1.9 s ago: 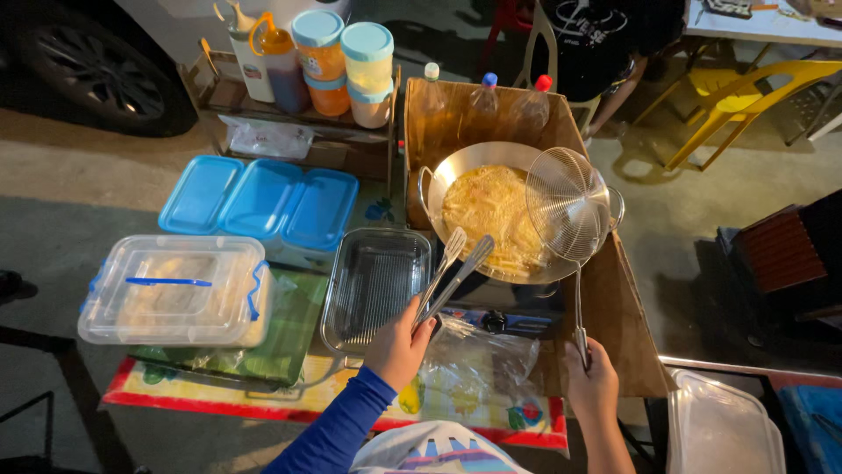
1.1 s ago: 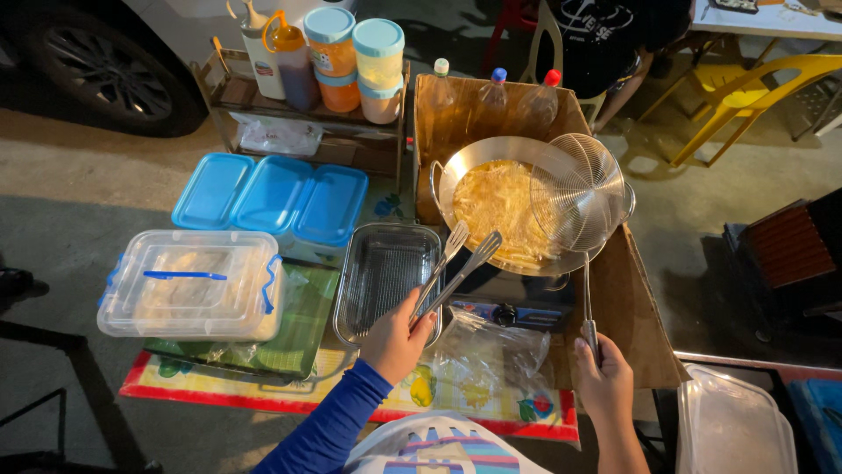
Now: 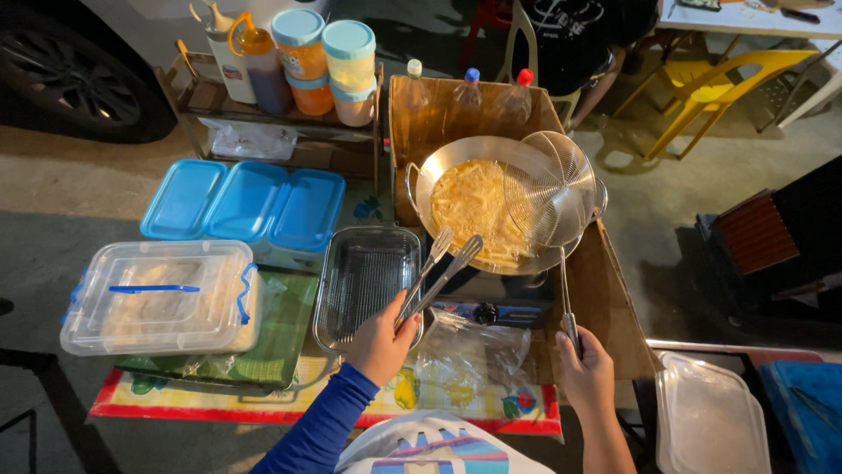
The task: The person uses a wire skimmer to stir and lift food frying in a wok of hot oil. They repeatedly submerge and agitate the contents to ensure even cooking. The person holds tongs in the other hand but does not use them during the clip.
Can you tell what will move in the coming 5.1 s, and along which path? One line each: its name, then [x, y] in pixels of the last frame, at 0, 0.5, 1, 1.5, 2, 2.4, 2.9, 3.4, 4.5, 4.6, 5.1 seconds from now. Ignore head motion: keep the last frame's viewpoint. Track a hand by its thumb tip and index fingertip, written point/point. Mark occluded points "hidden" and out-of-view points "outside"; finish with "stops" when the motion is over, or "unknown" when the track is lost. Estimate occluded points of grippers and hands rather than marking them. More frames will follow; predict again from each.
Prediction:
wire skimmer with metal handle: [554, 203] [547, 202] [548, 208] [544, 209] [555, 160] [541, 147] [529, 149] [541, 175] [543, 178] [543, 173] [536, 162]
left hand: [417, 318]/[404, 292] [415, 318]/[402, 292] [417, 321]/[404, 293] [417, 323]/[404, 297] [420, 322]/[406, 295] [430, 322]/[416, 299] [438, 323]/[421, 302] [441, 320]/[420, 300] [432, 320]/[411, 297] [430, 321]/[411, 299] [426, 323]/[411, 295]
right hand: [560, 336]/[560, 327] [558, 337]/[558, 331] [559, 342]/[558, 336] [558, 340]/[556, 334] [609, 288]/[621, 263] [616, 226]/[613, 204] [614, 215]/[605, 192] [615, 236]/[609, 215] [623, 233]/[618, 214] [627, 232]/[623, 212] [629, 228]/[618, 205]

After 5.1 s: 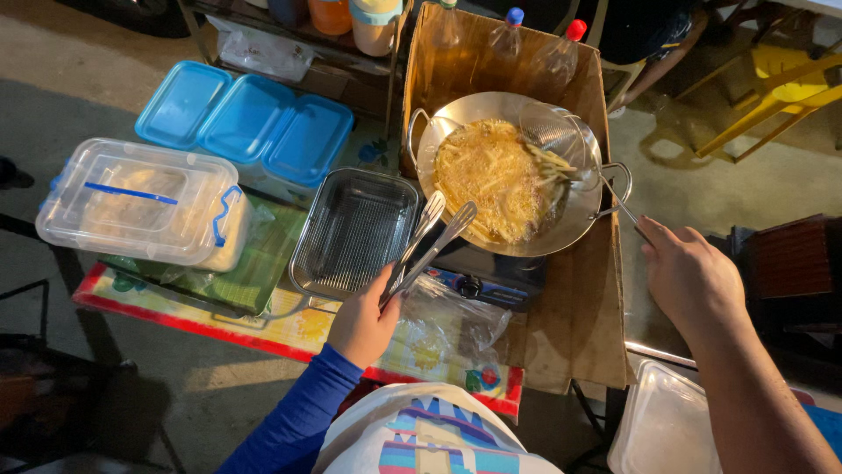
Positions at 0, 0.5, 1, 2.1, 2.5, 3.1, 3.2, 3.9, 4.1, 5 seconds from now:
wire skimmer with metal handle: [563, 149] [552, 130] [529, 140] [527, 164] [489, 192] [531, 123] [541, 130] [575, 186] [573, 175] [537, 141]
metal tongs: [425, 245] [429, 250] [425, 254] [413, 243] [408, 250] [396, 254] [393, 257] [381, 261] [378, 262] [394, 259]
left hand: [399, 297]/[391, 264] [404, 302]/[395, 268] [407, 308]/[392, 279] [391, 297]/[380, 262] [385, 308]/[374, 271] [366, 313]/[358, 277] [366, 310]/[356, 278] [348, 313]/[343, 280] [345, 314]/[341, 282] [369, 316]/[356, 290]
right hand: [646, 249]/[642, 219] [643, 220]/[624, 196] [628, 218]/[601, 197] [633, 282]/[628, 245] [595, 295]/[590, 259] [592, 263]/[597, 233] [597, 272]/[606, 243] [576, 330]/[591, 317] [593, 305]/[609, 286] [619, 235]/[619, 208]

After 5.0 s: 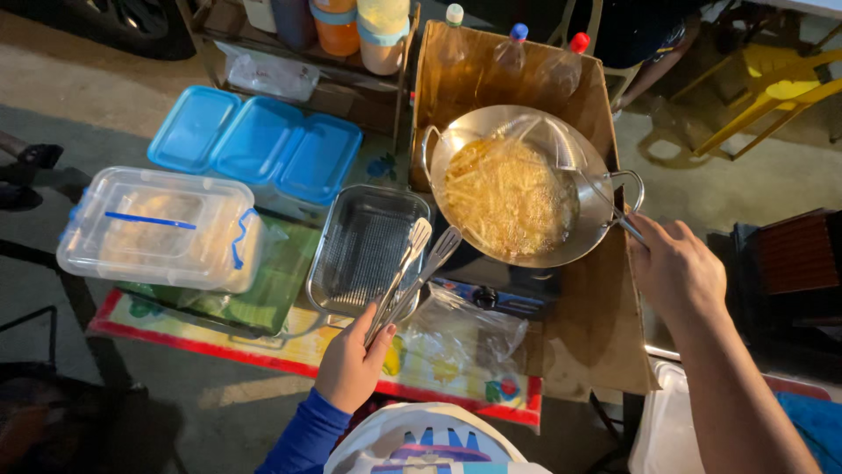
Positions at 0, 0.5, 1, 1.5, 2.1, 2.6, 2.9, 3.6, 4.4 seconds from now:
wire skimmer with metal handle: [547, 153] [545, 143] [551, 198] [581, 188] [596, 158] [590, 164] [578, 183] [569, 164] [537, 166]
metal tongs: [412, 274] [432, 280] [454, 264] [446, 258] [450, 254] stops
left hand: [390, 331]/[374, 306] [416, 339]/[403, 312] [432, 313]/[419, 287] [425, 299]/[415, 291] [428, 299]/[413, 295] [434, 297]/[418, 292] stops
right hand: [633, 242]/[632, 215] [638, 244]/[637, 221] [616, 327]/[626, 301] [628, 316]/[640, 293] [630, 275]/[640, 253] [622, 274]/[630, 255] [619, 290]/[626, 270] [639, 256]/[635, 230] [628, 252]/[608, 225]

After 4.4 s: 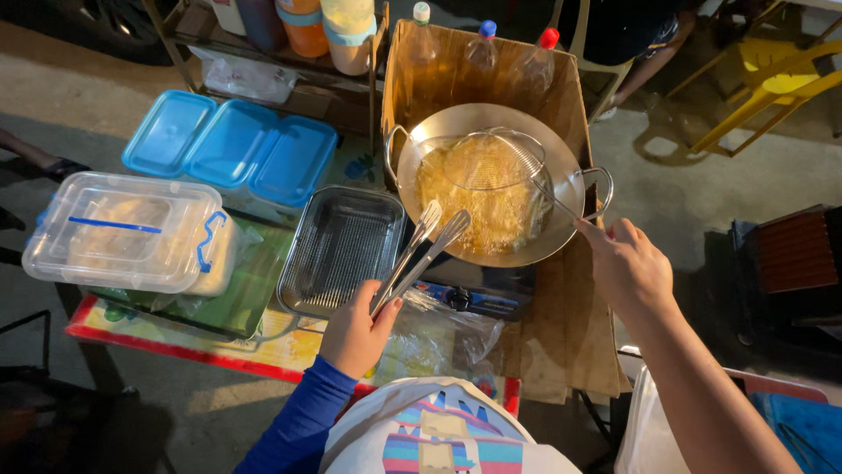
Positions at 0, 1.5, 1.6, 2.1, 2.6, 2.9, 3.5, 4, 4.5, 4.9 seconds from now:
wire skimmer with metal handle: [507, 163] [500, 141] [495, 151] [509, 183] [569, 161] [583, 209] [517, 224] [478, 204] [528, 159] [539, 160]
metal tongs: [420, 254] [417, 254] [415, 254] [412, 252] [408, 244] [412, 243] [412, 248] [403, 238] [408, 241] [418, 252]
right hand: [601, 250]/[580, 223] [597, 228]/[592, 203] [589, 226]/[583, 203] [614, 249]/[597, 229] [716, 257]/[704, 230] [762, 263]/[735, 239] [654, 275]/[630, 247] [593, 271]/[581, 243] [634, 275]/[635, 244] [600, 283]/[606, 258]

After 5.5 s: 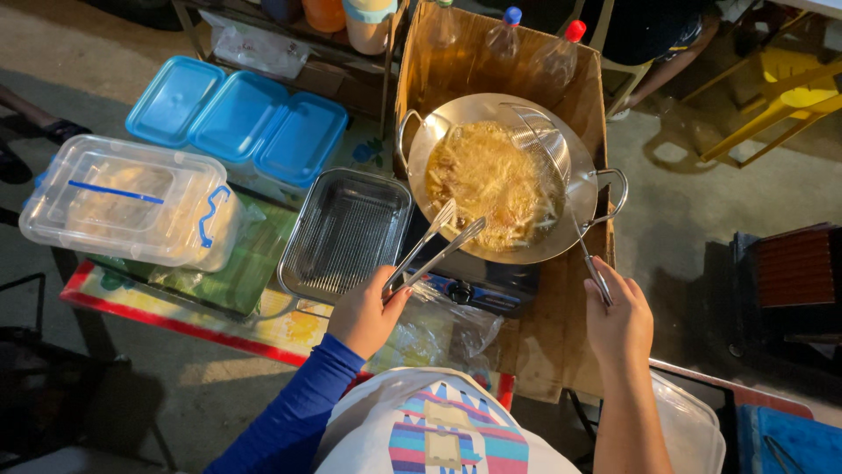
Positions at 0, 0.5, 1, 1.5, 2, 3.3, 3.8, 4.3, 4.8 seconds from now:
wire skimmer with metal handle: [546, 158] [564, 149] [593, 156] [541, 173] [514, 178] [493, 165] [577, 159] [591, 164] [589, 166]
metal tongs: [430, 248] [429, 248] [431, 247] [428, 247] [420, 238] stops
left hand: [408, 292]/[397, 279] [407, 292]/[395, 278] [406, 290]/[396, 279] [407, 292]/[394, 277] [401, 288]/[382, 271] stops
right hand: [588, 282]/[597, 259] [596, 302]/[612, 282] [594, 321]/[602, 308] [578, 321]/[586, 303] [565, 320]/[573, 301] [549, 318]/[556, 297] [602, 320]/[613, 299] [614, 326]/[623, 306] [612, 325]/[621, 307]

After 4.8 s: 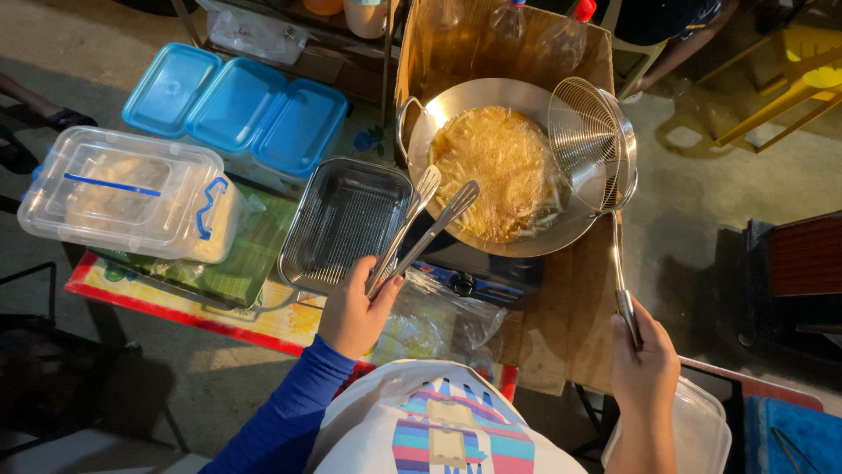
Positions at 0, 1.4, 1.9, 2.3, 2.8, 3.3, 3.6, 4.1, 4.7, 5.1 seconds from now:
wire skimmer with metal handle: [597, 154] [513, 137] [536, 153] [534, 168] [571, 152] [570, 224] [547, 221] [514, 208] [504, 164] [536, 110]
right hand: [617, 318]/[628, 300] [629, 210]/[611, 191] [641, 243]/[625, 221] [621, 289]/[618, 252] [695, 279]/[694, 245] [764, 307]/[738, 278] [730, 303]/[700, 268] [665, 284]/[642, 250] [628, 252]/[622, 216] [653, 208]/[640, 181]

